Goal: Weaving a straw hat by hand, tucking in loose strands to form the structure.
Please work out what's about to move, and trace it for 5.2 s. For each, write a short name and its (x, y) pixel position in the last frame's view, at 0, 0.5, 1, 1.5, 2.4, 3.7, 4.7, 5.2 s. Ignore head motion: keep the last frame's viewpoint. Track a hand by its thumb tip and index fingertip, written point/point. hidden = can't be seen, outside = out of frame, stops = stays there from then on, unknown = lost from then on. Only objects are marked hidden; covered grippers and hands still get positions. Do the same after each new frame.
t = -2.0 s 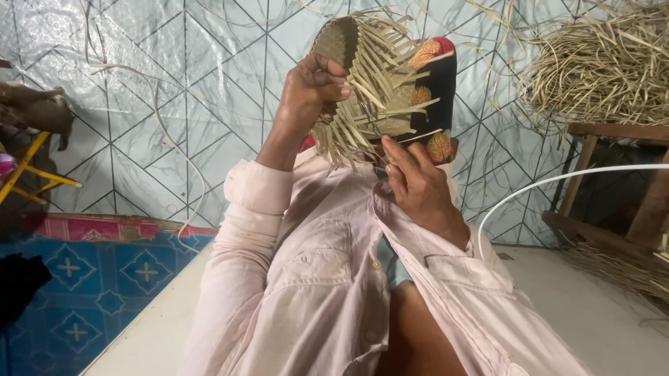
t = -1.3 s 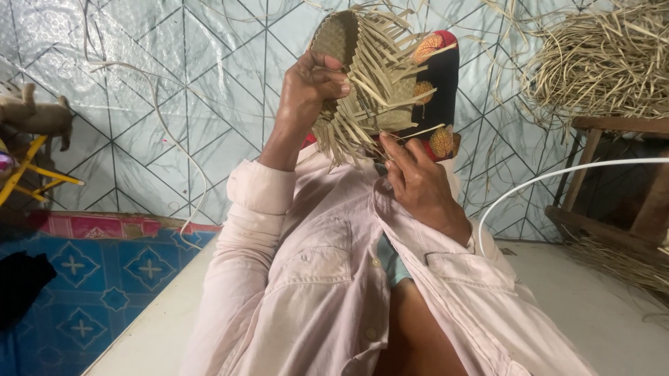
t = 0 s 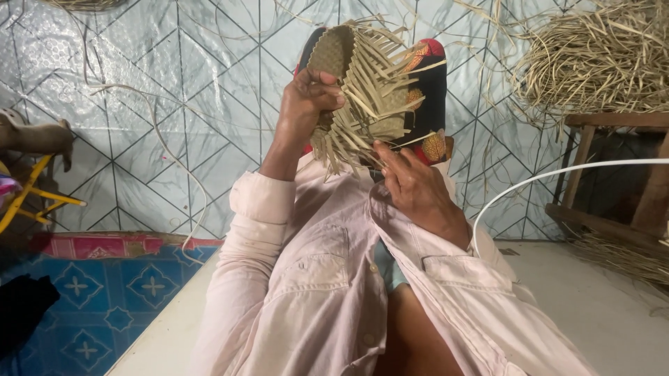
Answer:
woven straw hat: (358, 94) (360, 82) (352, 88) (350, 87) (354, 87) (360, 82) (354, 80) (353, 79)
small wooden-handled weaving tool: hidden (413, 152) (394, 115) (381, 89) (367, 126) (363, 117) stops
left hand: (341, 98)/(328, 81) (352, 96)/(348, 86) (348, 104)/(347, 85) (349, 102)/(339, 82) (339, 100)/(341, 67) (345, 97)/(339, 65) (337, 96)/(332, 64) (332, 93)/(326, 62)
right hand: (387, 171)/(373, 143) (412, 166)/(413, 132) (371, 123)/(387, 110) (362, 95)/(367, 84) (378, 153)/(366, 125) (376, 152)/(368, 119) (376, 149)/(364, 116) (371, 145)/(361, 114)

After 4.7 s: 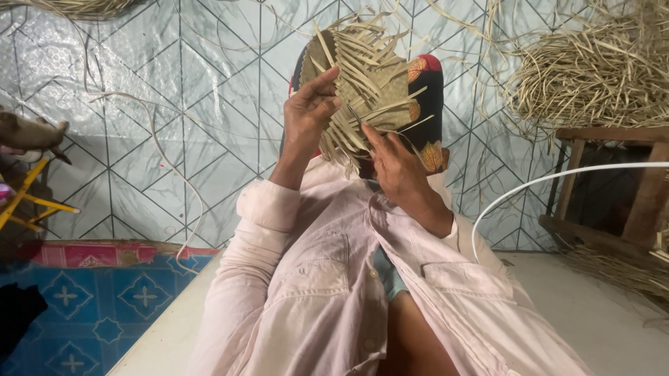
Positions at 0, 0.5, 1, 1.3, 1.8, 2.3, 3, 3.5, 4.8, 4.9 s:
woven straw hat: (355, 89) (354, 87) (285, 71) (281, 77) (281, 78) (279, 78) (280, 76) (287, 68) (368, 94) (366, 94)
left hand: (339, 104)/(334, 72) (334, 101)/(328, 71) (299, 97)/(284, 64) (290, 95)/(268, 63) (290, 102)/(270, 71) (287, 101)/(267, 73) (293, 104)/(269, 71) (297, 105)/(280, 73) (356, 124)/(349, 91) (350, 121)/(345, 92)
right hand: (377, 156)/(365, 123) (372, 152)/(362, 121) (354, 134)/(334, 108) (353, 131)/(327, 106) (350, 123)/(325, 107) (342, 123)/(320, 105) (346, 124)/(318, 101) (355, 122)/(322, 104) (399, 153)/(382, 129) (393, 155)/(375, 129)

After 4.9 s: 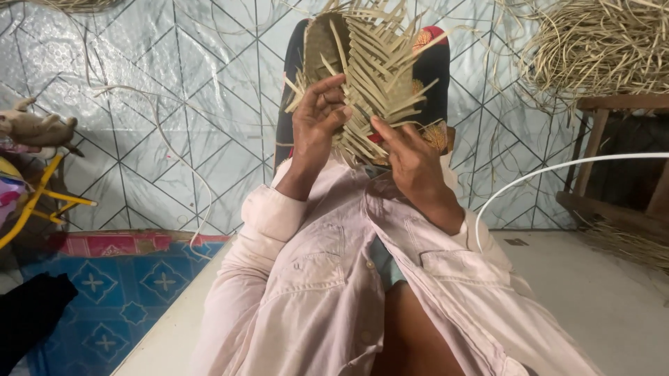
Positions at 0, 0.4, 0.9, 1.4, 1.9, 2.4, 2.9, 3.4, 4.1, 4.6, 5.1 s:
woven straw hat: (361, 79) (337, 72) (332, 71) (335, 67) (332, 67) (330, 67) (324, 74) (334, 82) (323, 87) (326, 87) (331, 88)
left hand: (346, 109)/(339, 78) (330, 97)/(283, 61) (313, 88)/(297, 64) (318, 90)/(297, 58) (313, 86)/(300, 60) (312, 88)/(306, 67) (327, 97)/(317, 78) (330, 97)/(323, 77) (336, 105)/(322, 79) (330, 105)/(321, 86) (334, 90)/(330, 79)
right hand: (391, 143)/(370, 117) (372, 143)/(353, 112) (363, 137)/(341, 103) (361, 137)/(344, 104) (362, 137)/(342, 103) (361, 139)/(342, 106) (374, 123)/(352, 102) (369, 134)/(353, 112) (376, 125)/(358, 109) (370, 129)/(352, 110) (367, 142)/(358, 114)

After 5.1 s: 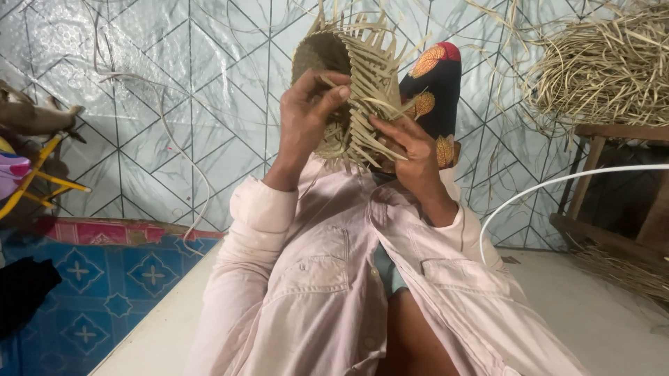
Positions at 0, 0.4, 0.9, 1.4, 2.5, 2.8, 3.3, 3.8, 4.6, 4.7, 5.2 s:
woven straw hat: (346, 92) (350, 94) (353, 93) (351, 94) (351, 95) (350, 92) (348, 95) (348, 95) (367, 80) (368, 79) (375, 76)
left hand: (350, 93)/(346, 82) (349, 105)/(346, 83) (350, 114)/(347, 105) (343, 118)/(343, 114) (338, 119)/(339, 116) (344, 118)/(346, 113) (337, 114)/(338, 110) (340, 112)/(336, 111) (355, 113)/(344, 71) (356, 109)/(343, 68) (355, 78)/(356, 67)
right hand: (376, 148)/(370, 119) (381, 151)/(375, 128) (378, 152)/(373, 128) (376, 152)/(372, 128) (375, 149)/(365, 129) (374, 142)/(368, 123) (371, 145)/(363, 128) (371, 150)/(362, 128) (371, 132)/(365, 105) (372, 132)/(367, 104) (375, 130)/(373, 103)

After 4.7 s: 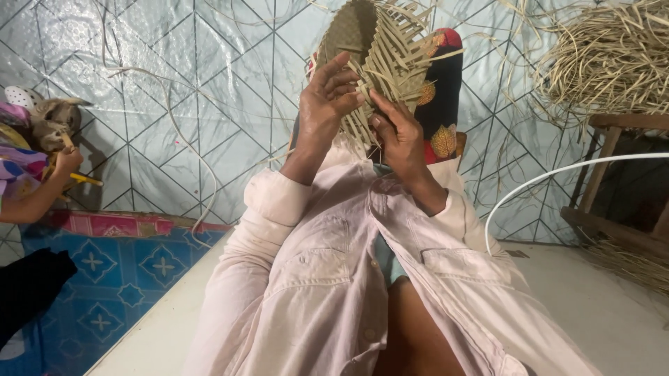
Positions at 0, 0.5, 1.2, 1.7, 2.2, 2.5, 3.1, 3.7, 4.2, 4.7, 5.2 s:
small wooden-handled weaving tool: hidden hidden hidden hidden (384, 111) (390, 109) (401, 106) (392, 106) (406, 121) (396, 112) (387, 115)
left hand: (359, 99)/(347, 57) (359, 67)/(360, 56) (372, 96)/(369, 64) (366, 89)/(350, 53) (363, 87)/(344, 46) (361, 79)/(341, 42) (368, 104)/(358, 61) (368, 91)/(337, 55) (365, 90)/(353, 60) (368, 103)/(370, 82) (359, 85)/(359, 82)
right hand: (377, 122)/(371, 93) (380, 120)/(377, 93) (385, 123)/(380, 93) (380, 128)/(380, 100) (390, 138)/(385, 112) (407, 147)/(414, 117) (373, 106)/(382, 107) (372, 115)/(377, 113) (379, 120)/(391, 118) (377, 120)/(379, 84) (388, 143)/(384, 112)

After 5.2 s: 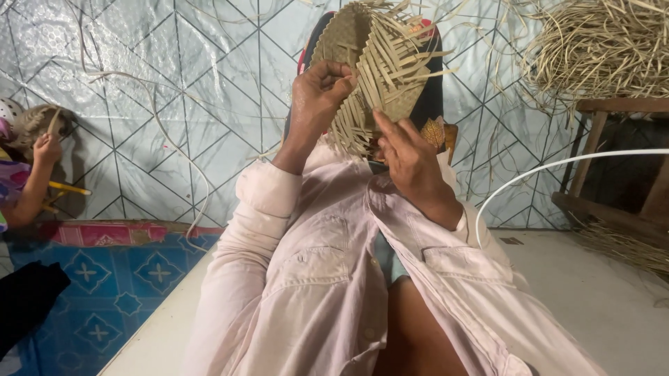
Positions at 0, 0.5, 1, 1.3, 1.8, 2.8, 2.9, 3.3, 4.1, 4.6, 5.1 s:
left hand: (352, 82)/(351, 78) (350, 87)/(349, 71) (353, 94)/(345, 64) (353, 94)/(343, 68) (351, 85)/(337, 65) (338, 87)/(333, 76) (341, 88)/(338, 74) (347, 95)/(339, 75) (357, 105)/(368, 93) (350, 96)/(348, 85) (332, 74)/(332, 75)

